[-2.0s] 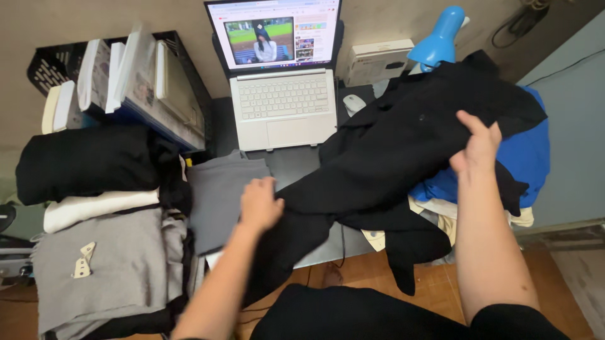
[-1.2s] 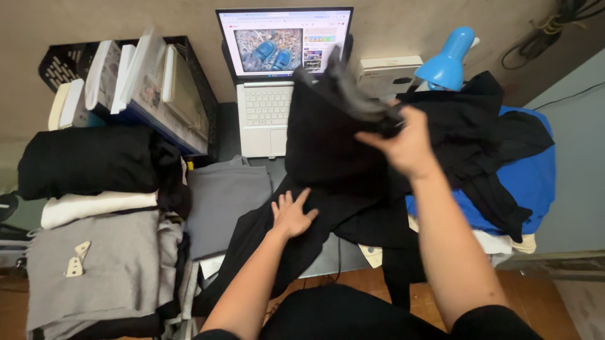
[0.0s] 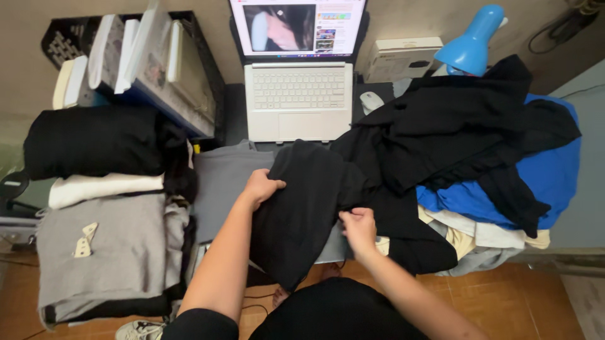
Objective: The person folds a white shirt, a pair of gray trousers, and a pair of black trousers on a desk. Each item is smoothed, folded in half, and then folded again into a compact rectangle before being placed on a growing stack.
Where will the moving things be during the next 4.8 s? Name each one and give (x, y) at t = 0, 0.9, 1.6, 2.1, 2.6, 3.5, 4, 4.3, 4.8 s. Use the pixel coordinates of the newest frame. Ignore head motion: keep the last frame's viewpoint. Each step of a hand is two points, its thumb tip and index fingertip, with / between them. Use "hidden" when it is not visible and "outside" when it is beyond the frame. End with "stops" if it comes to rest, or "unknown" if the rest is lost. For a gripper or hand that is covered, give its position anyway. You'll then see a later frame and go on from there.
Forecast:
black trousers with buttoned pocket: (302, 208) (319, 206) (324, 194) (306, 200) (300, 243) (335, 244) (363, 185) (377, 173) (381, 168)
left hand: (285, 183)/(279, 179) (306, 150)/(306, 149) (312, 139)/(311, 129) (301, 148)/(298, 135) (286, 240)/(273, 193) (275, 256)/(280, 232) (309, 186)/(300, 176) (324, 177)/(313, 180) (307, 220)/(300, 219)
right hand: (341, 213)/(352, 211) (374, 173)/(355, 176) (358, 171)/(373, 134) (351, 183)/(347, 161) (321, 205)/(305, 189) (365, 197)/(367, 175) (415, 134)/(433, 132) (417, 121)/(433, 117) (418, 109)/(431, 105)

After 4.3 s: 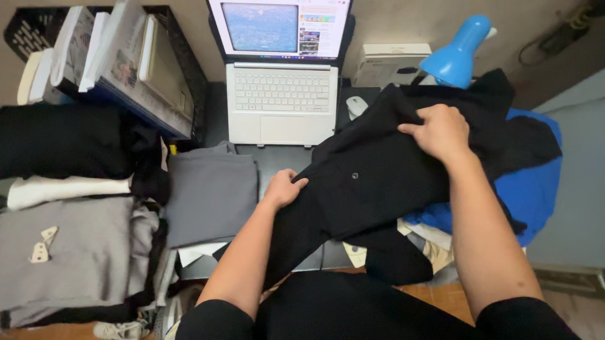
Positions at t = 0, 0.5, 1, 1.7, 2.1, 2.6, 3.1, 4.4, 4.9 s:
black trousers with buttoned pocket: (359, 179) (363, 174) (360, 173) (308, 204) (260, 230) (244, 240) (245, 240) (308, 199) (295, 200)
left hand: (307, 180)/(297, 182) (287, 222)/(281, 220) (259, 237)/(254, 231) (229, 245)/(231, 240) (215, 237)/(223, 233) (159, 257)/(198, 243) (204, 256)/(212, 239) (286, 171)/(294, 180) (270, 164)/(261, 171)
right hand: (400, 129)/(416, 126) (402, 117)/(416, 113) (402, 113)/(420, 112) (322, 137)/(336, 136) (254, 187)/(262, 186) (183, 274)/(197, 254) (287, 201)/(298, 188) (277, 249)/(288, 207) (284, 241)/(282, 216)

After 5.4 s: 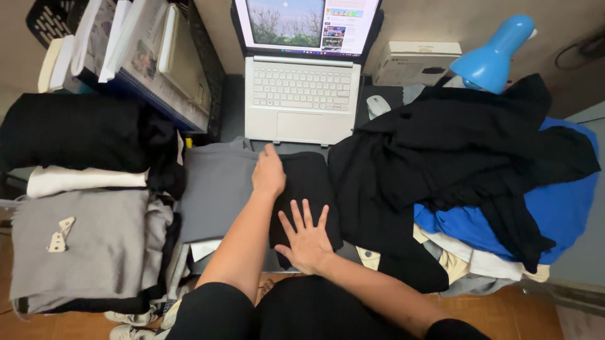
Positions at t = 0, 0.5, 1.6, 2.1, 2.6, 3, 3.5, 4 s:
black trousers with buttoned pocket: (304, 198) (306, 215) (224, 187) (218, 187) (224, 190) (226, 189) (217, 190) (219, 187)
left hand: (281, 164)/(273, 152) (308, 188)/(288, 169) (210, 157)/(201, 125) (202, 210)/(184, 187) (215, 221)/(180, 201) (216, 221)/(182, 201) (218, 222)/(178, 203) (240, 234)/(199, 211)
right hand: (276, 247)/(282, 212) (329, 235)/(339, 217) (224, 208)/(229, 203) (222, 201)/(246, 176) (191, 199)/(184, 171) (190, 196)/(183, 170) (219, 176)/(221, 146) (230, 213)/(226, 183)

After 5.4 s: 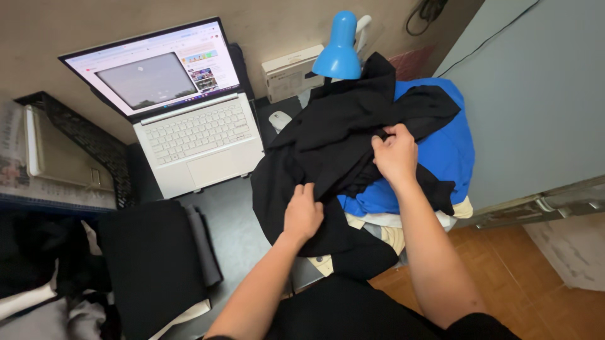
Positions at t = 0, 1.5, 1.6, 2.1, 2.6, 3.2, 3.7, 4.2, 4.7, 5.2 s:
plain black trousers: (317, 170) (214, 204) (211, 222) (202, 234) (221, 226) (201, 239) (213, 214) (226, 203) (218, 213) (217, 244)
left hand: (317, 204)/(311, 185) (201, 226)/(141, 245) (160, 236)/(101, 247) (132, 274)/(98, 239) (167, 265)/(168, 252) (106, 232)/(113, 211) (108, 215)/(103, 186) (106, 214)/(92, 197) (84, 228)/(84, 213) (132, 323)/(87, 261)
right hand: (374, 137)/(384, 133) (123, 262)/(54, 223) (110, 261)/(50, 228) (127, 220)/(115, 211) (161, 186)/(159, 178) (176, 223)/(181, 219) (187, 322)/(190, 314) outside/(174, 291) (198, 288)/(186, 271) (170, 254)/(154, 235)

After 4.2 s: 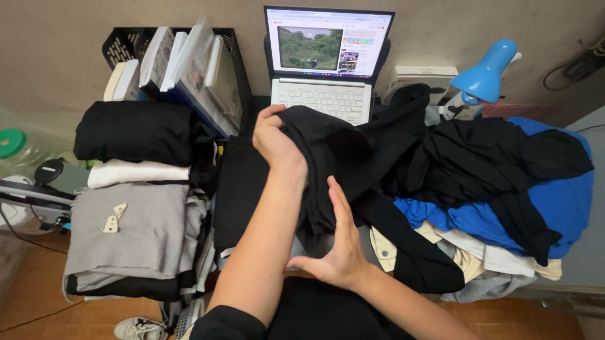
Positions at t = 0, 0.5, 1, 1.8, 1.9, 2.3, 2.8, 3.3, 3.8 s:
plain black trousers: (340, 161) (333, 166) (332, 186) (245, 180) (228, 178) (161, 202) (160, 214) (169, 204) (191, 204)
left hand: (281, 121)/(278, 104) (258, 126)/(264, 114) (314, 196)/(298, 138) (94, 117)/(90, 107) (53, 119)/(52, 116) outside outside outside outside
right hand: (289, 266)/(334, 193) (333, 206)/(339, 185) (340, 165)/(341, 142) (352, 193)/(352, 185) (366, 207)/(360, 196) (352, 237)/(347, 229) (352, 243)/(350, 228) (397, 224)/(389, 215) (367, 199)/(377, 183)

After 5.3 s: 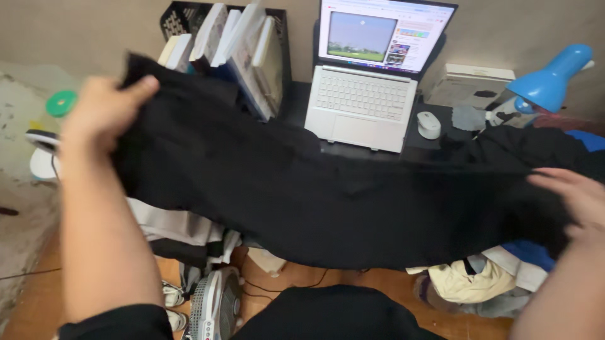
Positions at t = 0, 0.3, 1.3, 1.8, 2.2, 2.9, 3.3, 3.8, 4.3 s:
plain black trousers: (321, 203) (334, 205) (314, 201) (304, 204) (290, 196) (351, 167) (327, 173) (324, 187) (352, 188)
left hand: (153, 84)/(145, 92) (216, 104)/(201, 110) (303, 179)/(297, 158) (270, 174)/(275, 161) (250, 154)/(253, 141) (356, 85)/(373, 77) (260, 105)/(264, 102) (273, 143)/(278, 140) (332, 141)/(329, 137)
right hand: (535, 182)/(535, 173) (466, 183)/(461, 167) (327, 160)/(312, 142) (313, 197)/(306, 178) (335, 201)/(335, 188) (352, 181)/(340, 174) (428, 195)/(426, 185) (361, 185)/(371, 171) (339, 194)/(333, 190)

